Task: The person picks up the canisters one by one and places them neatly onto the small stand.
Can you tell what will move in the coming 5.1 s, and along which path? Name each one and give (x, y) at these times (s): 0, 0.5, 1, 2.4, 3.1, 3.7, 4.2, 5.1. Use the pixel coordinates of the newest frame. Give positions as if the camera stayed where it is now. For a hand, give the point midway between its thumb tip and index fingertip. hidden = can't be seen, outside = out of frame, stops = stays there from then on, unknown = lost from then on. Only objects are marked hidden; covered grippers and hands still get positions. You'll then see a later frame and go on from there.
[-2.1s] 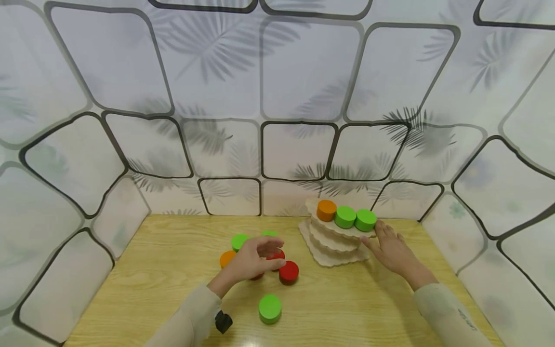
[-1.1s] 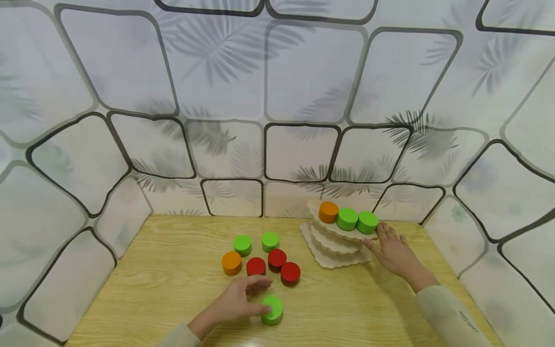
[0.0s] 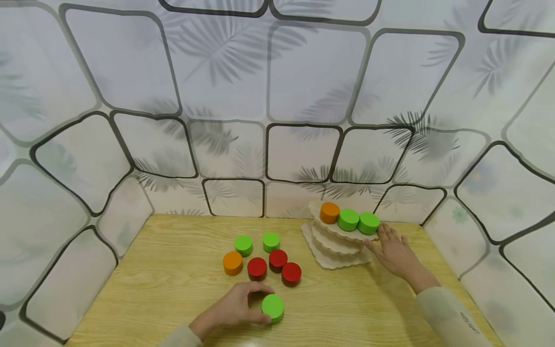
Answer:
green round canister: (272, 308) (273, 309) (276, 296) (293, 227) (303, 208) (312, 205) (314, 202) (319, 199)
left hand: (273, 304) (274, 307) (277, 293) (296, 225) (306, 207) (314, 203) (314, 199) (316, 198)

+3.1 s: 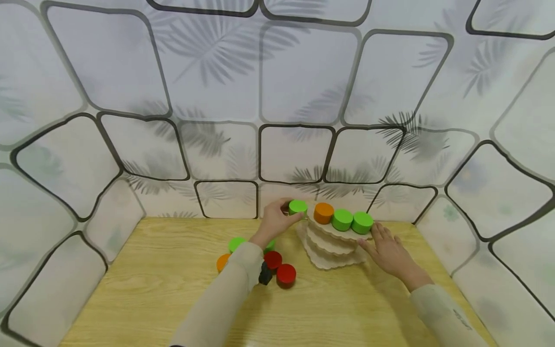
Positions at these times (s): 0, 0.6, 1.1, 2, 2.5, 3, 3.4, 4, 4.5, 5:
green round canister: (297, 209) (306, 206) (308, 203) stops
left hand: (300, 207) (308, 204) (308, 199) (310, 198) (309, 199) (297, 220) (289, 245) (286, 268) (287, 272) (288, 274)

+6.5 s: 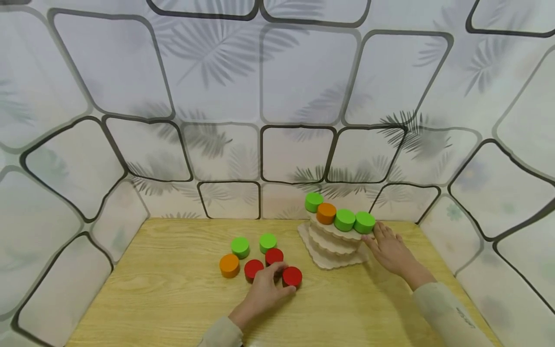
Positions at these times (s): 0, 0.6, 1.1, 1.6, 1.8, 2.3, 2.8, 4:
red round canister: (292, 278) (298, 276) (312, 262) (322, 254) (324, 252) (326, 249) (331, 246) (335, 243)
left hand: (292, 276) (299, 274) (313, 261) (323, 252) (324, 251) (328, 247) (333, 244) (331, 241)

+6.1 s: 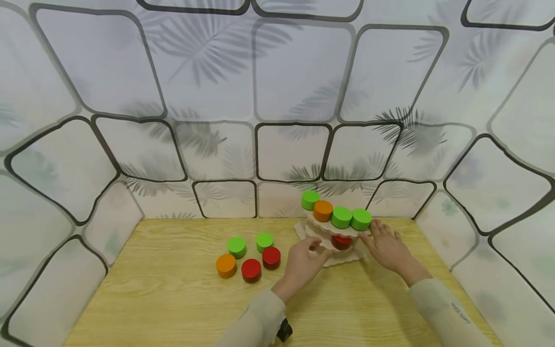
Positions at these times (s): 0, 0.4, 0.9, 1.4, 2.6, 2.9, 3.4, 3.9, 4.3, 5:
red round canister: (251, 270) (251, 270) (251, 270) (251, 270) (252, 271) (253, 271) (253, 271) (269, 257) (288, 249) (306, 244)
left hand: (326, 246) (308, 249) (279, 252) (260, 255) (256, 265) (256, 268) (256, 269) (270, 256) (289, 247) (309, 241)

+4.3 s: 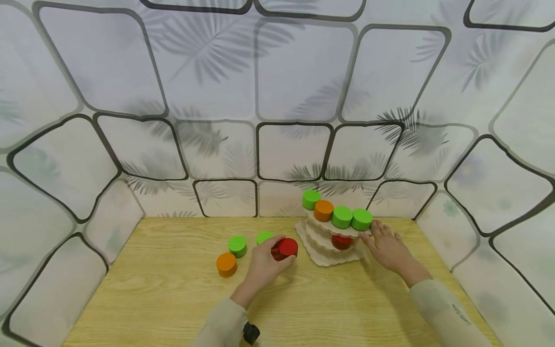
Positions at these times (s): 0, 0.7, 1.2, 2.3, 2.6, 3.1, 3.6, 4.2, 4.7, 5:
red round canister: (288, 249) (307, 243) (313, 239) (322, 236) stops
left hand: (290, 246) (309, 240) (315, 236) (322, 235) (322, 234) (323, 234) (323, 234) (324, 235) (310, 239) (294, 239)

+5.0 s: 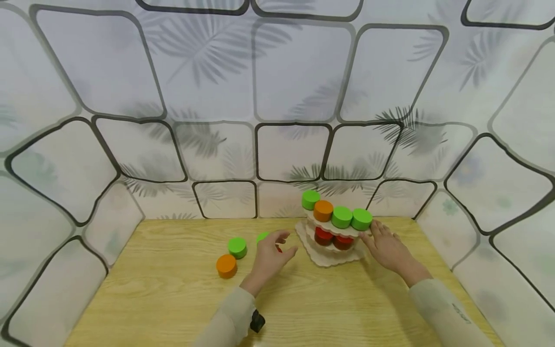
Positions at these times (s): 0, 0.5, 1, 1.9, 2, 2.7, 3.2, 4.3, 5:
red round canister: (279, 249) (279, 249) (279, 249) (271, 257) (271, 257) (271, 257) (276, 255) (300, 234) (306, 228)
left hand: (294, 239) (278, 246) (273, 251) (274, 254) (274, 255) (274, 255) (277, 252) (300, 230) (307, 226)

